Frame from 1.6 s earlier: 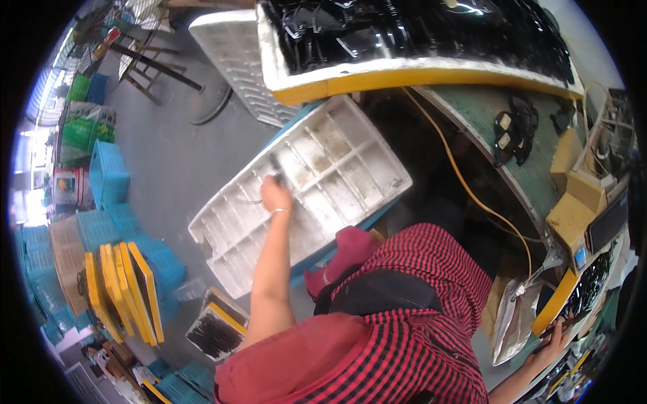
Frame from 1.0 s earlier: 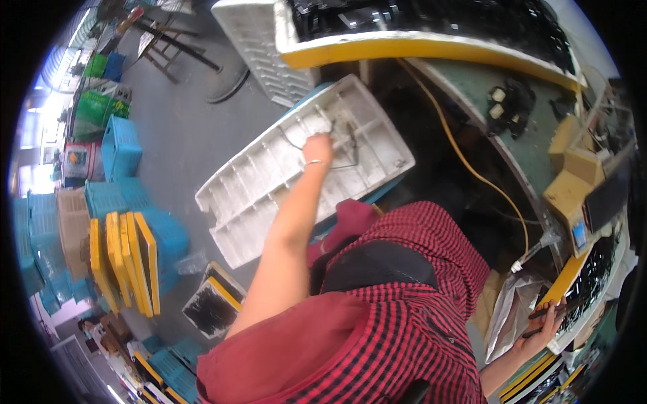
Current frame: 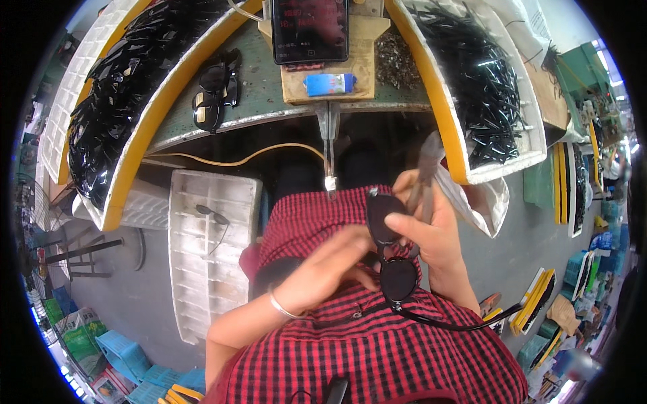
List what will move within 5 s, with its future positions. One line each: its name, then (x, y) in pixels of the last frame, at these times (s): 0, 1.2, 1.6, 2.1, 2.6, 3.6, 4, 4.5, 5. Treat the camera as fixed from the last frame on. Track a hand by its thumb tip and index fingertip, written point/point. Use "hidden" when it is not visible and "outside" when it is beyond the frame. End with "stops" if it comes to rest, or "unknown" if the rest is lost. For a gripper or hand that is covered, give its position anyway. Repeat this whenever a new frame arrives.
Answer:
black sunglasses: (391, 249) (352, 254) (351, 255) (351, 266) (342, 267) (298, 206) (296, 198) stops
grey-handled cutting pliers: (425, 182) (380, 196) (379, 194) (378, 218) (430, 101) (385, 186) (386, 186) (393, 180) (392, 178)
left hand: (362, 239)/(382, 237) (340, 218)/(344, 218) (340, 219)/(343, 217) (348, 231)/(348, 229) (349, 249)/(350, 236) (302, 195)/(299, 192) (303, 184)/(298, 181) (304, 183)/(298, 177) (301, 185)/(295, 177)
right hand: (390, 214)/(399, 186) (352, 221)/(357, 204) (353, 221)/(358, 203) (394, 222)/(385, 194) (442, 122)/(443, 99) (364, 190)/(368, 183) (369, 186)/(372, 179) (373, 184)/(368, 177) (373, 182)/(369, 179)

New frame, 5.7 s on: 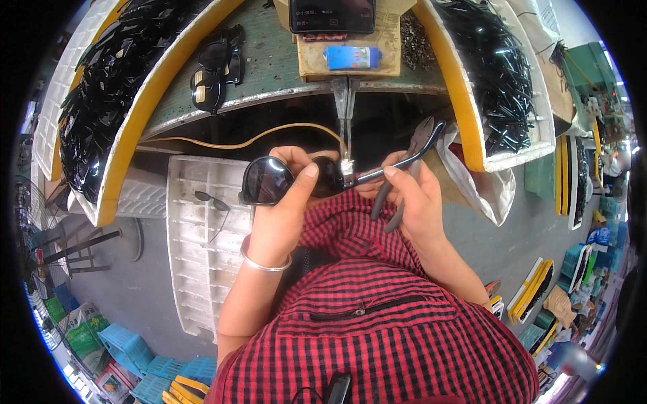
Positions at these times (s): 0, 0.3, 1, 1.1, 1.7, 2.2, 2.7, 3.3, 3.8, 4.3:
black sunglasses: (296, 179) (289, 185) (234, 203) (244, 199) (269, 193) (204, 47) (205, 86) stops
black sunglasses: (211, 201) (211, 201) (211, 201) (211, 201) (211, 201) (211, 201) (211, 201) (195, 236) (338, 240) (360, 240)
grey-handled cutting pliers: (408, 165) (399, 174) (499, 88) (425, 169) (399, 212) (449, 45) (496, 143) (487, 149) (475, 155) (473, 169)
left hand: (313, 168)/(305, 160) (304, 172)/(304, 168) (235, 182)/(243, 162) (251, 176)/(258, 158) (289, 176)/(301, 165) (221, 47)/(182, 56) (169, 212)/(170, 215) (182, 230)/(187, 230) (338, 214)/(355, 203) (367, 214)/(382, 200)
right hand: (391, 168)/(385, 164) (385, 172)/(378, 168) (498, 90)/(479, 62) (418, 204)/(414, 144) (405, 238)/(383, 197) (450, 54)/(453, 29) (481, 150)/(494, 121) (476, 149)/(484, 122) (456, 167)/(464, 134) (456, 182)/(463, 148)

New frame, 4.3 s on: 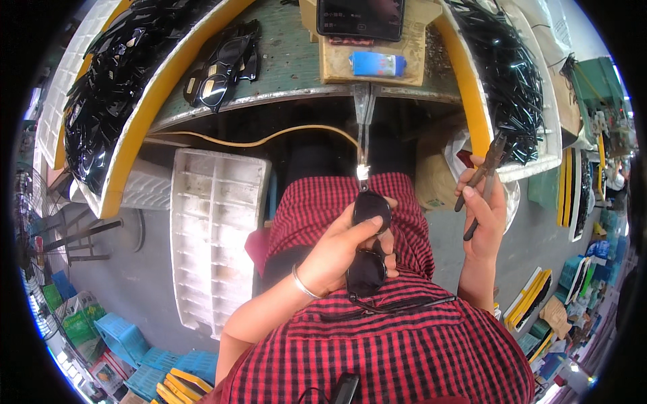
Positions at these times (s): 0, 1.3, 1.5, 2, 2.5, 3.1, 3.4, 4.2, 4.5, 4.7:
black sunglasses: (368, 243) (364, 257) (364, 256) (291, 228) (312, 176) (308, 168) (306, 168) (305, 168) (297, 185) (296, 197)
grey-handled cutting pliers: (483, 179) (406, 218) (435, 192) (462, 153) (423, 168) (432, 165) (431, 167) (429, 167) (413, 183) (408, 197)
left hand: (379, 218)/(394, 205) (380, 241)/(390, 232) (382, 243)/(394, 231) (285, 202)/(305, 208) (306, 156)/(337, 158) (299, 144)/(333, 150) (295, 142)/(333, 151) (293, 146)/(330, 152) (286, 162)/(321, 168) (278, 178)/(318, 181)
right hand: (467, 191)/(475, 158) (420, 236)/(413, 202) (438, 212)/(435, 175) (442, 177)/(447, 151) (405, 170)/(407, 164) (414, 167)/(414, 158) (415, 167)/(415, 158) (414, 167)/(414, 157) (402, 180)/(401, 176) (403, 190)/(399, 186)

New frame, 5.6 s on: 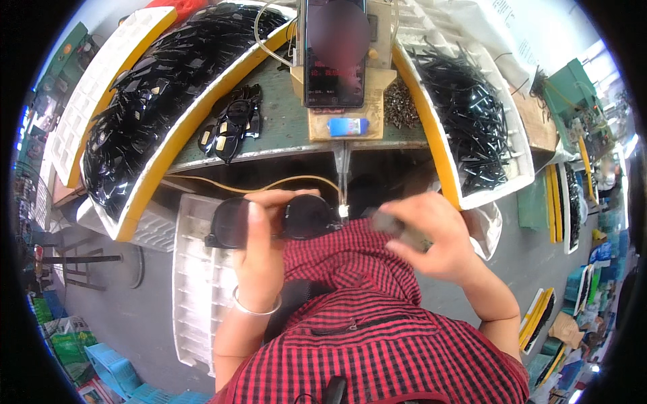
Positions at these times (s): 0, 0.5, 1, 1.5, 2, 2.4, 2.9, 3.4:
black sunglasses: (273, 220) (293, 223) (237, 98) hidden hidden hidden hidden hidden
grey-handled cutting pliers: (401, 231) (395, 241) (425, 84) (450, 174) (460, 223) (467, 219) (486, 141) (480, 107)
bunch of black sunglass fronts: (233, 123) (233, 123) (233, 123) (217, 136) (224, 130) (161, 60) (147, 4) outside
left hand: (249, 204)/(290, 195) (276, 197)/(312, 206) (243, 107)/(214, 108) (250, 102)/(236, 91) (251, 105)/(242, 92) (186, 78)/(189, 46) (143, 42)/(153, 24) (203, 9)/outside
right hand: (403, 238)/(398, 202) (392, 262)/(380, 238) (422, 98)/(428, 75) (429, 182)/(436, 154) (443, 240)/(452, 211) (448, 240)/(458, 211) (471, 147)/(475, 126) (467, 109)/(468, 95)

